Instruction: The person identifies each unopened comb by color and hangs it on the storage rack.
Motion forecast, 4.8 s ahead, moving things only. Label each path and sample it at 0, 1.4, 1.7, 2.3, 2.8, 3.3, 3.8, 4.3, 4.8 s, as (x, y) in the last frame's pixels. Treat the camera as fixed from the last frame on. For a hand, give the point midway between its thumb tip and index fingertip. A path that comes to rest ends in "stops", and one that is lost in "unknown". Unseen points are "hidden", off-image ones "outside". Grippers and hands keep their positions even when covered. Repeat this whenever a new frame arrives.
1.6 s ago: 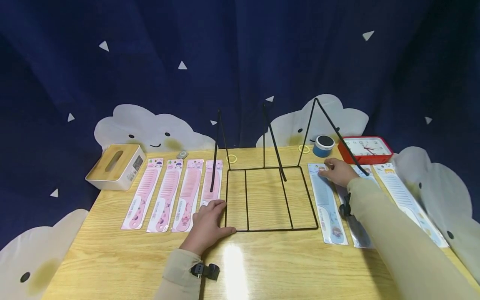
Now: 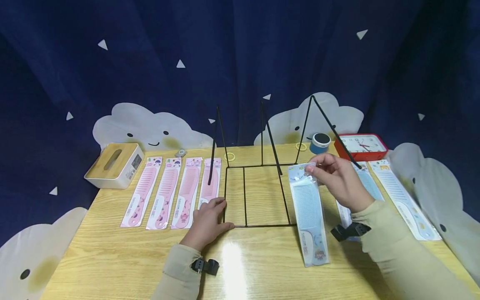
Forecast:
packaged blue fine-tooth comb: (308, 212) (275, 199) (271, 182) (262, 163) (260, 146) (258, 137) stops
right hand: (310, 168) (286, 163) (281, 147) (273, 125) (270, 108) (276, 109) (310, 136) (336, 158) (341, 168)

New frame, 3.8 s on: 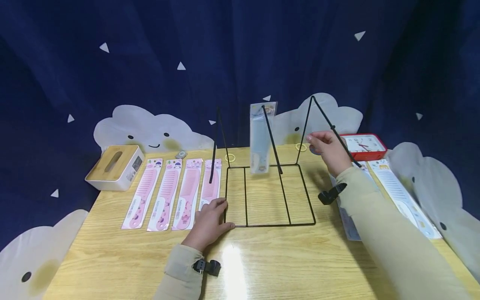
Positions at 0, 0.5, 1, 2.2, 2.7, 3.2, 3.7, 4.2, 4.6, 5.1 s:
packaged blue wide-tooth comb: (345, 204) (345, 204) (346, 199) (314, 210) (295, 223) (285, 224) (278, 216) (276, 188) (270, 170) (266, 157)
right hand: (310, 136) (336, 158) (340, 168) (310, 159) (290, 181) (287, 177) (282, 163) (278, 144) (274, 130) (272, 119)

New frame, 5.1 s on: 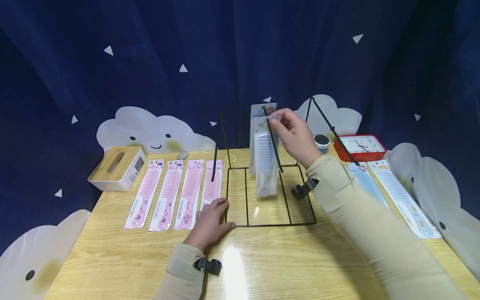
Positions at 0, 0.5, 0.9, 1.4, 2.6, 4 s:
packaged blue wide-tooth comb: (266, 157) (265, 153) (263, 146) stops
packaged blue fine-tooth comb: (375, 194) (375, 194) (375, 194) (375, 194) (363, 211) (306, 207)
right hand: (272, 120) (272, 118) (287, 125) (332, 145) (355, 170) (293, 169)

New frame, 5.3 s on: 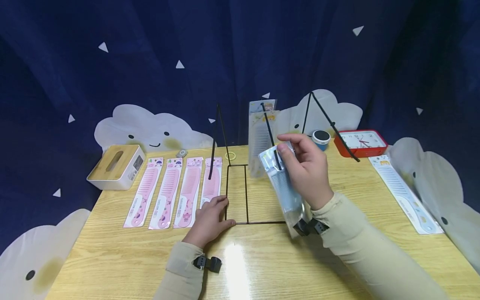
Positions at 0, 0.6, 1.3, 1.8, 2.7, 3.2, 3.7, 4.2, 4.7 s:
packaged blue fine-tooth comb: (286, 191) (274, 173) (265, 160) (264, 151) stops
packaged blue wide-tooth comb: (403, 193) (403, 193) (403, 193) (403, 193) (393, 180) (396, 183) (386, 191) (344, 187) (315, 195)
right hand: (281, 143) (276, 125) (276, 120) (311, 136) (383, 167) (394, 173) (383, 166) (340, 158) (311, 170)

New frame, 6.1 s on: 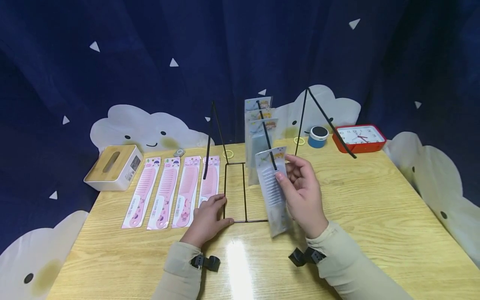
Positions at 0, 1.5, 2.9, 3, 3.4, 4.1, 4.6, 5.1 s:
packaged blue wide-tooth comb: (275, 191) (263, 166) stops
packaged pink comb: (209, 186) (209, 186) (209, 186) (209, 186) (209, 186) (209, 186) (214, 195) (213, 204)
right hand: (284, 166) (291, 170) (303, 201) stops

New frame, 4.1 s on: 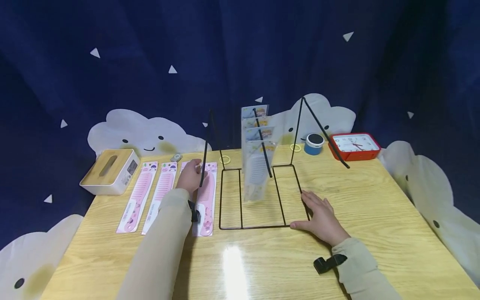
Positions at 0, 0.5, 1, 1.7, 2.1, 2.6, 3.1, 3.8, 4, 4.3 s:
packaged pink comb: (205, 197) (209, 200) (208, 209) (214, 239) (206, 245) (211, 256) (214, 248) (226, 191) (225, 180) (224, 160)
left hand: (205, 166) (209, 168) (208, 171) (210, 182) (206, 195) (201, 185) (201, 179) (206, 143) (208, 131) (209, 119)

